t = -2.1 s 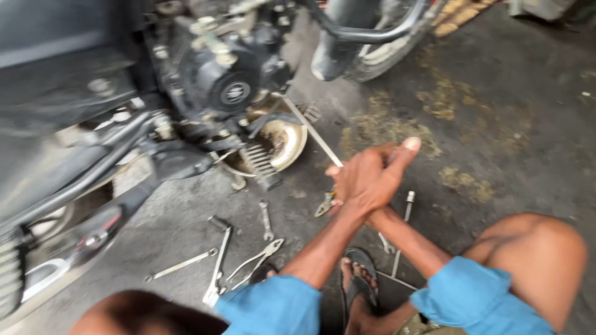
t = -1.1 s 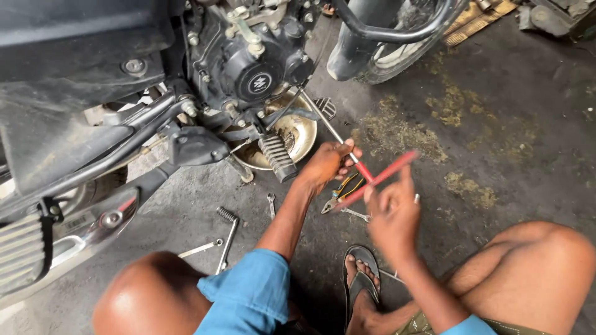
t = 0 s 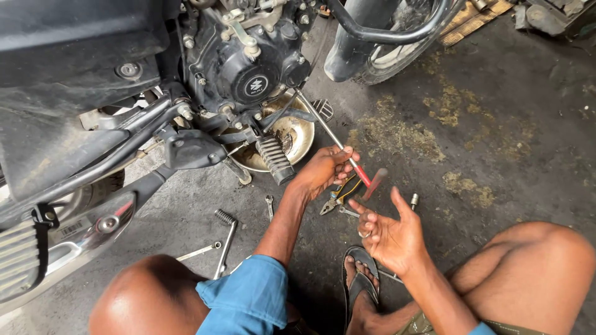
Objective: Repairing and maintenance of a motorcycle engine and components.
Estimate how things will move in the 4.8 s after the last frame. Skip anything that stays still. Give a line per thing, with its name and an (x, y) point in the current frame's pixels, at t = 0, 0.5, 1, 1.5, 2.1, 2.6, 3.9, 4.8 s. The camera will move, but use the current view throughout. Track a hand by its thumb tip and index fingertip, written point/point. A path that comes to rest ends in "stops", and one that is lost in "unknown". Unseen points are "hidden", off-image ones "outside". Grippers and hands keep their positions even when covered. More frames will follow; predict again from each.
red T-handle socket wrench: (348, 157) (346, 158) (348, 159) (384, 173) (360, 136) (347, 119) (364, 127) (364, 128)
left hand: (350, 151)/(356, 160) (345, 146)/(353, 155) (342, 143)/(350, 153) (378, 150)/(386, 167) (351, 111)/(358, 126) (413, 119)/(395, 101) (368, 119)/(377, 137) (365, 119)/(373, 131)
right hand: (395, 190)/(353, 205) (337, 298)/(331, 304) (364, 261)/(361, 264) (406, 226)/(410, 193) (374, 145)/(358, 150) (379, 145)/(374, 151) (388, 191)/(395, 192) (417, 160)/(381, 187)

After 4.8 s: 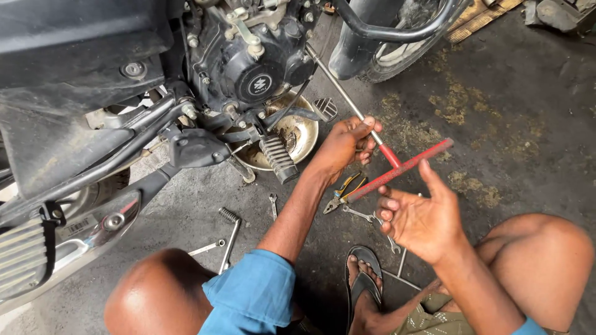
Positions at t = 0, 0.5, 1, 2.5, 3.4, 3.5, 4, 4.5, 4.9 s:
red T-handle socket wrench: (370, 129) (371, 134) (375, 135) (353, 125) (368, 102) (366, 106) (369, 116) (375, 114) (371, 117)
left hand: (370, 119)/(379, 132) (372, 118)/(380, 134) (367, 114)/(378, 127) (341, 85)/(319, 77) (363, 106)/(384, 122) (374, 105)/(377, 122) (369, 105)/(382, 118) (380, 109)/(394, 118) (377, 110)/(388, 120)
right hand: (425, 164)/(386, 191) (342, 299)/(332, 305) (374, 231)/(371, 218) (367, 134)/(356, 147) (408, 153)/(389, 106) (397, 171)/(376, 106) (375, 242)/(369, 243) (425, 165)/(429, 164) (445, 156)/(395, 185)

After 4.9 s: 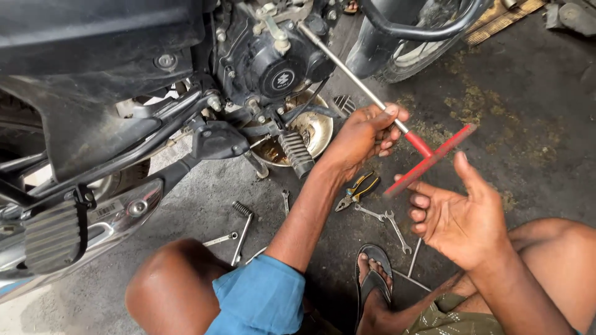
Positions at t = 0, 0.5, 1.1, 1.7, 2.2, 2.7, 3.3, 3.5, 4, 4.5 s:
red T-handle socket wrench: (388, 114) (394, 114) (400, 117) (391, 120) (331, 136) (335, 132) (324, 136) (323, 135) (354, 122) (333, 133)
left hand: (395, 107)/(406, 118) (386, 107)/(400, 112) (395, 103)/(411, 110) (389, 104)/(401, 121) (329, 121)/(342, 138) (333, 112)/(345, 132) (319, 111)/(333, 132) (313, 95)/(290, 89) (305, 155)/(340, 199) (337, 128)/(349, 147)
right hand: (463, 156)/(410, 183) (395, 250)/(388, 257) (439, 223)/(442, 217) (425, 211)/(447, 169) (343, 163)/(334, 167) (353, 149)/(337, 160) (338, 154)/(323, 166) (323, 160)/(325, 169) (373, 154)/(378, 129) (369, 205)/(360, 156)

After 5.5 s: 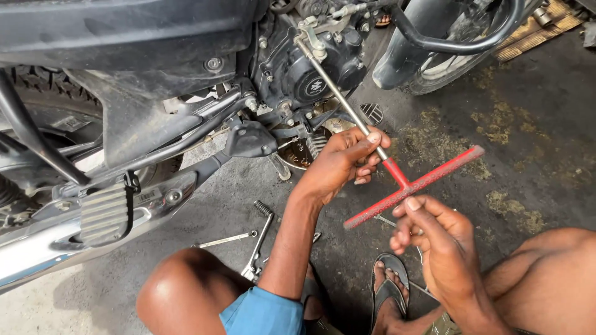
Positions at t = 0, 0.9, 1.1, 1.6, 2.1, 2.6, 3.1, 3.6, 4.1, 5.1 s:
red T-handle socket wrench: (371, 139) (371, 145) (373, 145) (372, 145) (374, 147) (361, 155) (357, 151) (361, 150) (359, 157) (366, 168)
left hand: (378, 134)/(386, 148) (374, 134)/(385, 141) (376, 135)/(386, 147) (373, 135)/(380, 148) (370, 129)/(384, 130) (360, 128)/(366, 151) (355, 123)/(363, 146) (371, 138)/(378, 162) (356, 134)/(369, 146) (360, 145)/(370, 168)
right hand: (416, 205)/(401, 215) (413, 233)/(422, 220) (409, 227)/(414, 207) (422, 269)/(415, 186) (424, 229)/(431, 210) (417, 211)/(401, 206) (405, 198)/(375, 201) (414, 202)/(403, 203) (386, 267)/(381, 278) (476, 241)/(476, 227)

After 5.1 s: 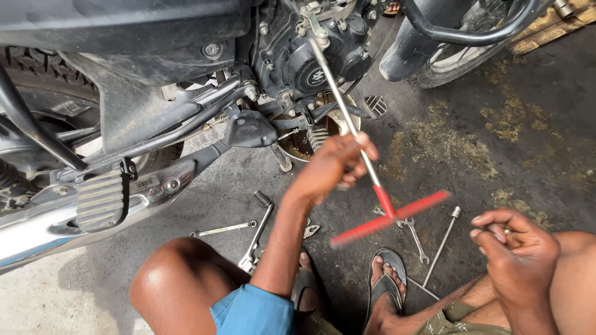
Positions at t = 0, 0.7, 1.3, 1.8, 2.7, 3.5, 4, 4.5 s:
red T-handle socket wrench: (364, 156) (441, 189) (420, 168) stops
bunch of long steel bolts: hidden hidden hidden hidden (385, 71) (376, 57) (373, 82) (367, 77)
steel engine cover bolt: hidden hidden hidden hidden (270, 95) hidden hidden (280, 87)
left hand: (360, 133)/(370, 158) (442, 186)/(421, 171) (298, 41)/(282, 41) (302, 30)/(287, 42) (263, 83)/(270, 85) (264, 63)/(272, 77) (266, 59)/(269, 69) (282, 89)/(285, 93)
right hand: (473, 235)/(474, 221) (471, 230)/(475, 217) (348, 38)/(352, 30) (337, 27)/(349, 40) (389, 54)/(383, 59) (380, 53)/(383, 62) (367, 65)/(365, 73) (357, 83)/(358, 83)

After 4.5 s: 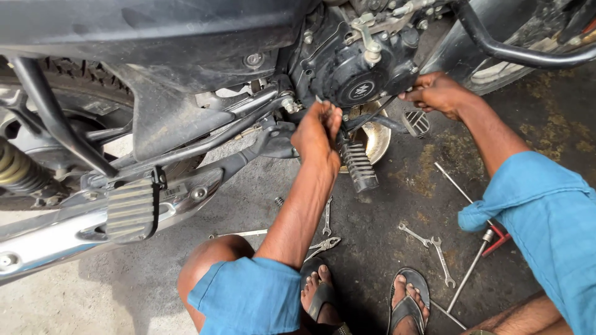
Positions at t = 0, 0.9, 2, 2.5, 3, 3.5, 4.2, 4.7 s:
bunch of long steel bolts: (413, 91) (416, 107) (364, 115) (364, 115) (363, 116) (369, 134) (395, 233) (397, 233)
left hand: (321, 103)/(324, 106) (302, 110)/(316, 108) (292, 100)/(302, 105) (293, 102)/(301, 119) (295, 100)/(300, 119) (295, 101)/(310, 117) (295, 100)/(300, 101) (297, 102)/(303, 104)
right hand: (400, 97)/(401, 96) (415, 113)/(415, 112) (350, 111)/(355, 107) (348, 111)/(350, 108) (347, 111)/(350, 108) (361, 138)/(368, 133) (392, 236)/(394, 232) (397, 235)/(397, 234)

